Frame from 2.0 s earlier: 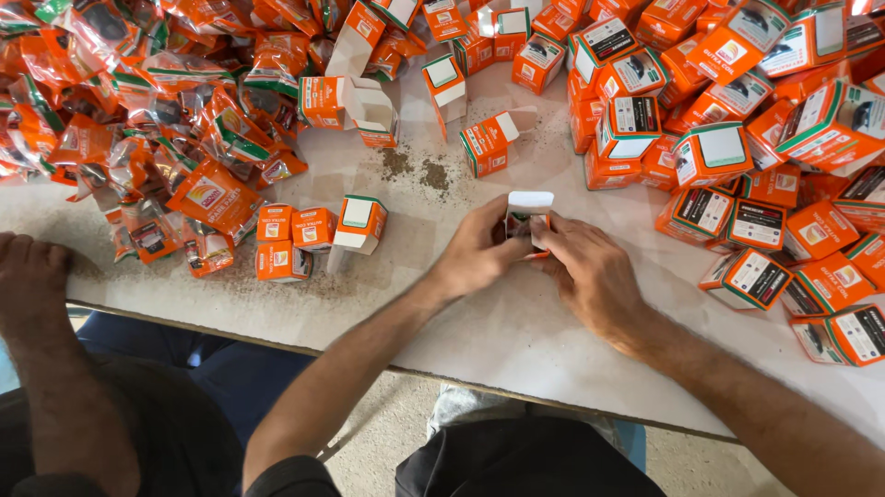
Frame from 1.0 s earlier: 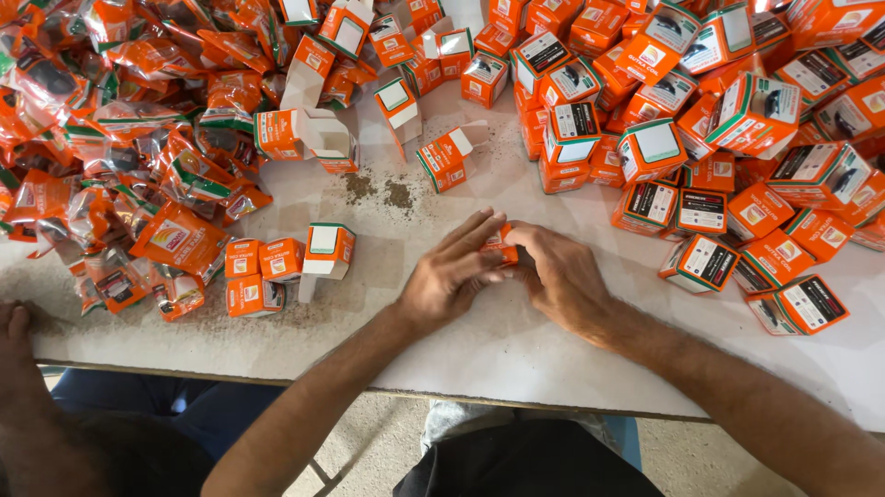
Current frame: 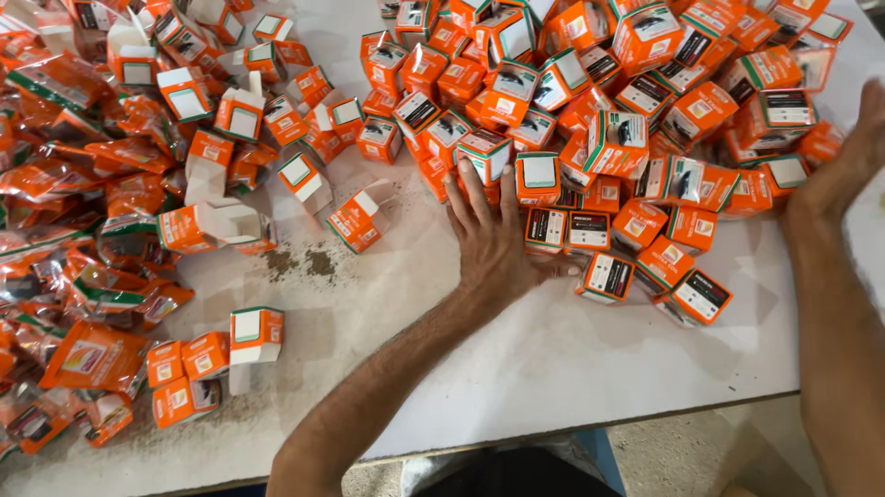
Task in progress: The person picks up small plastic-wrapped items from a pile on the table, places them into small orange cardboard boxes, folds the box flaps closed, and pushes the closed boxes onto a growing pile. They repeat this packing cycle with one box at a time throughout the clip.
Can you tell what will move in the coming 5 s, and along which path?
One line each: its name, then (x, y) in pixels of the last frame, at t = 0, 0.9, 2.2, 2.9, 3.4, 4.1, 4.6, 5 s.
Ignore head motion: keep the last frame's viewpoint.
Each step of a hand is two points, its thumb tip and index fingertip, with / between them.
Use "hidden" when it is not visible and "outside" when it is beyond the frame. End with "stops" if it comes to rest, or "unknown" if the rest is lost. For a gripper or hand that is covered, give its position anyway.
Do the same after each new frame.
small orange cardboard box: hidden hidden hidden hidden hidden (498, 274) (473, 262) (469, 278)
pile of closed orange boxes: (608, 138) (600, 92) (640, 78) (613, 65) (610, 79) (565, 125) stops
left hand: (580, 275)/(500, 172) (532, 246)/(488, 151) (650, 263)/(640, 184) (411, 64)/(363, 55) (440, 82)/(416, 57) (375, 230)/(388, 211) (267, 153)/(265, 139) (268, 128)/(248, 99)
right hand: (862, 113)/(864, 79) (878, 43)/(853, 11) (852, 99)/(873, 65) (794, 89)/(814, 55) (803, 89)/(763, 60) (493, 288)/(481, 263) (482, 282)/(472, 226) (477, 304)/(470, 254)

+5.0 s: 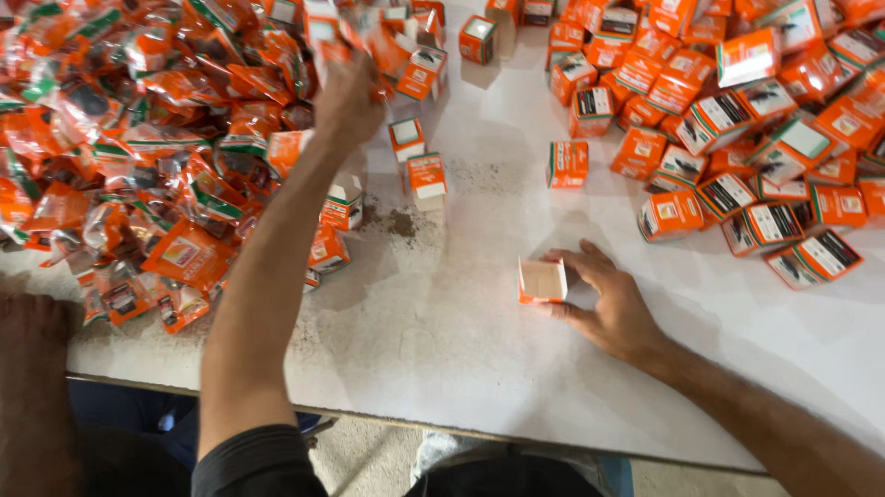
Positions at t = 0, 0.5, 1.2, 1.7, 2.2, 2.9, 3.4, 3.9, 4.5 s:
small orange cardboard box: (426, 177) (426, 177) (426, 177) (426, 177) (426, 177) (426, 177) (426, 177) (528, 243) (519, 251)
orange plastic-wrapped item: (357, 41) (537, 285) (532, 272) (533, 274) hidden hidden hidden hidden hidden
left hand: (384, 91)/(374, 59) (524, 302)/(526, 292) (536, 266)/(520, 244) (512, 259)/(528, 259) (537, 294)/(552, 268) (531, 298)/(536, 285) (516, 310)/(533, 278) (508, 236)/(511, 212) (219, 202)/(205, 179)
right hand: (543, 309)/(549, 258) (545, 310)/(548, 266) (541, 308)/(561, 254) (548, 304)/(541, 263) (549, 304)/(562, 269) (547, 304)/(553, 277) (566, 298)/(566, 282) (524, 282)/(545, 212) (525, 280)/(539, 228)

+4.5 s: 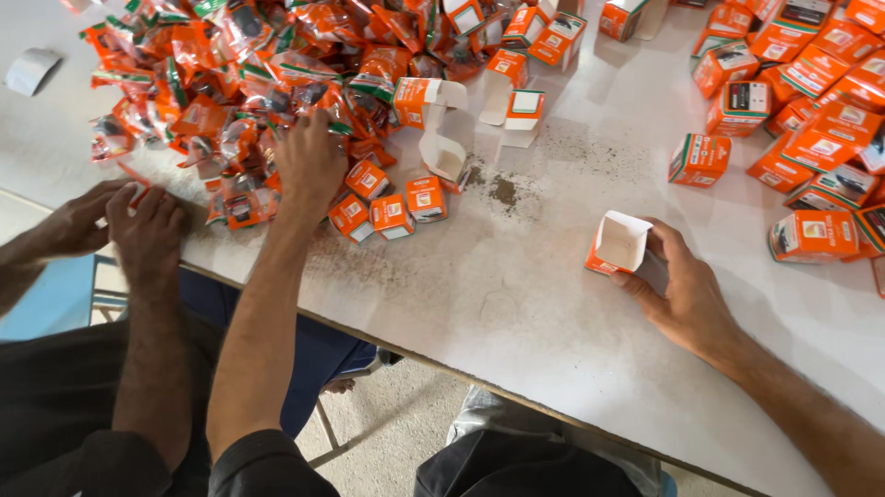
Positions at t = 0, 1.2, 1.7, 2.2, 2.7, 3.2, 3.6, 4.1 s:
small orange cardboard box: (617, 246) (617, 238) (601, 244) (600, 247) (615, 251) (617, 250) (776, 116) hidden
small orange cardboard box: (445, 160) (445, 160) (445, 160) (445, 160) (445, 160) (445, 160) (462, 167) (585, 281)
bunch of tiny orange boxes: (394, 199) (394, 199) (394, 199) (394, 199) (394, 199) (394, 199) (394, 199) (433, 200)
orange plastic-wrapped item: (321, 121) (617, 242) (598, 247) (593, 254) hidden hidden hidden hidden
left hand: (331, 140)/(324, 116) (611, 236)/(606, 207) (600, 246)/(601, 239) (591, 240)/(591, 232) (609, 268)/(619, 250) (590, 285)/(603, 260) (522, 202)/(508, 182) (465, 235)/(437, 177)
right hand: (616, 277)/(644, 227) (605, 283)/(628, 231) (613, 279)/(620, 232) (609, 277)/(610, 240) (619, 279)/(650, 240) (648, 282)/(634, 263) (595, 287)/(635, 207) (572, 307)/(582, 258)

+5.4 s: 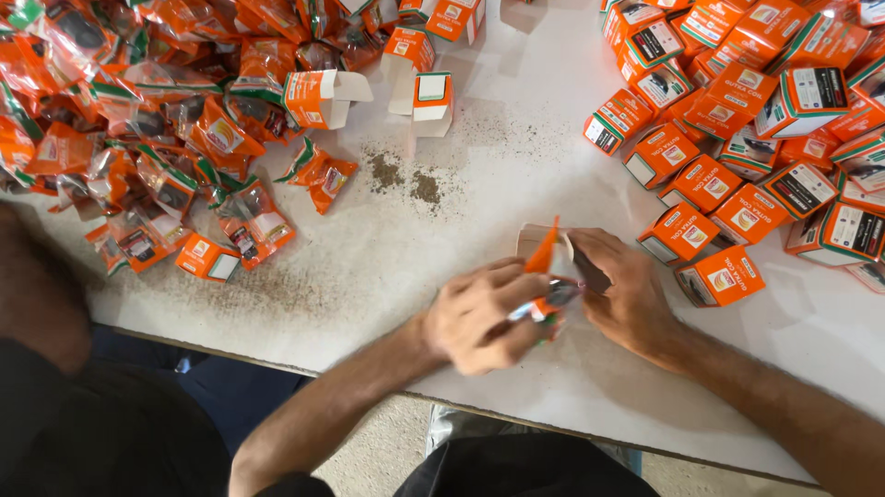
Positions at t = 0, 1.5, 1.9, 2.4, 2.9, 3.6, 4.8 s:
small orange cardboard box: (546, 251) (536, 244) (530, 238) (541, 254) (538, 256) (715, 25) hidden
small orange cardboard box: (433, 98) (433, 98) (433, 98) (433, 98) (433, 98) (482, 128) (566, 253)
orange plastic-wrapped item: (545, 283) (531, 244) (524, 244) hidden hidden hidden hidden
orange plastic-wrapped item: (319, 175) (319, 175) (319, 175) (319, 175) (319, 175) (319, 175) (552, 234)
left hand: (531, 307)/(535, 290) (531, 251)/(525, 234) (527, 261)/(533, 222) (528, 255)/(541, 225) (534, 278)/(539, 264) (445, 141)/(453, 122) (551, 273)/(554, 245)
right hand: (568, 284)/(564, 233) (546, 285)/(562, 226) (544, 286)/(542, 233) (545, 282)/(554, 248) (549, 283)/(562, 247) (559, 242)/(587, 175) (547, 272)/(559, 225)

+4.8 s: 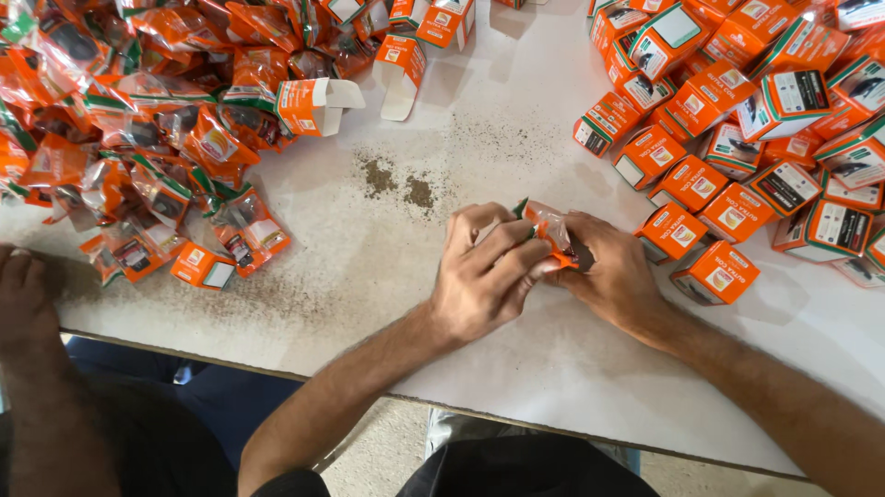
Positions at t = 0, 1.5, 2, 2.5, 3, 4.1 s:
small orange cardboard box: (560, 253) (543, 233) (540, 234) (540, 236) (540, 233) (536, 250)
left hand: (546, 273)/(547, 244) (545, 231)/(537, 223) (540, 271)/(532, 206) (527, 260)/(524, 213) (524, 245)/(518, 213) (532, 280)/(536, 236)
right hand: (542, 272)/(552, 225) (533, 277)/(557, 211) (549, 270)/(571, 212) (545, 273)/(579, 220) (545, 271)/(574, 217) (553, 273)/(565, 242)

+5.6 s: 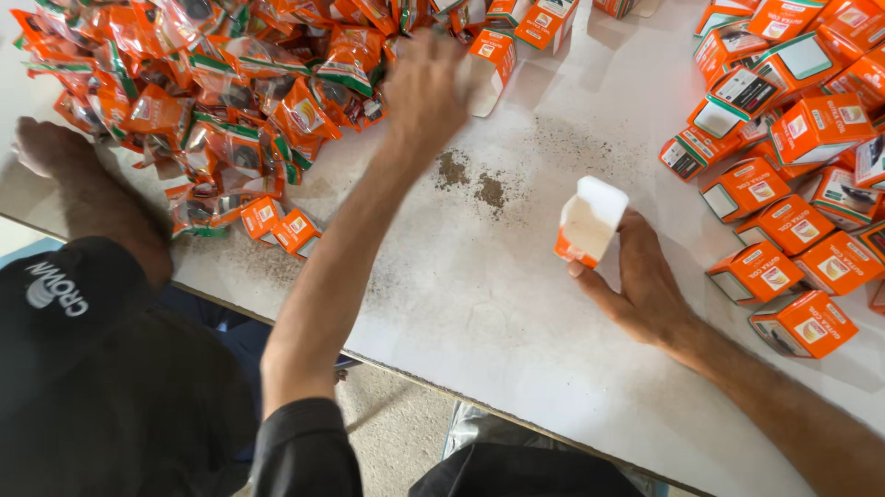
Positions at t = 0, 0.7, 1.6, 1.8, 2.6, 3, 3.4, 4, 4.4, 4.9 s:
small orange cardboard box: (586, 228) (594, 266) (589, 260) (586, 254) (587, 264) (583, 257) (583, 256) (593, 270) (586, 273) (632, 229)
orange plastic-wrapped item: hidden (528, 230) (592, 264) (586, 259) (584, 263) (580, 258) (576, 258) (583, 280) hidden hidden
left hand: (480, 102)/(461, 72) (535, 253)/(526, 223) (596, 269)/(594, 247) (587, 271)/(578, 211) (569, 295)/(582, 272) (584, 265)/(576, 247) (569, 266)/(577, 251) (576, 276)/(595, 246) (576, 291)/(580, 273) (552, 247)/(556, 216)
right hand: (579, 268)/(609, 219) (589, 301)/(611, 255) (585, 298)/(603, 250) (581, 297)/(601, 251) (578, 301)/(605, 256) (580, 298)/(605, 253) (596, 295)/(594, 261) (581, 296)/(604, 261) (581, 297)/(615, 270) (638, 253)/(656, 228)

